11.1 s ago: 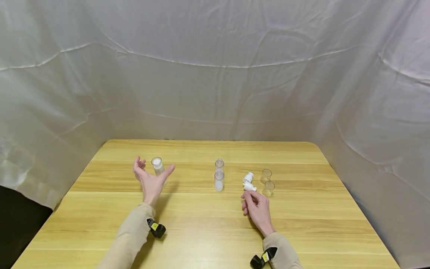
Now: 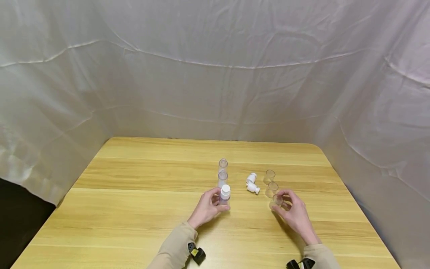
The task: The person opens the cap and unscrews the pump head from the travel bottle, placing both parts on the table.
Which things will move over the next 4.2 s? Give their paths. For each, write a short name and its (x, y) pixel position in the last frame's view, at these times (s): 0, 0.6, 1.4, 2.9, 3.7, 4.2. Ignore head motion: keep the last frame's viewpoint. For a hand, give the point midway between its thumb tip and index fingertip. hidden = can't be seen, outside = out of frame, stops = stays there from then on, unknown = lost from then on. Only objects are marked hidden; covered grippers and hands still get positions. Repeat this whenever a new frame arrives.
right hand: (277, 201) (280, 192) (227, 190) (224, 191) stops

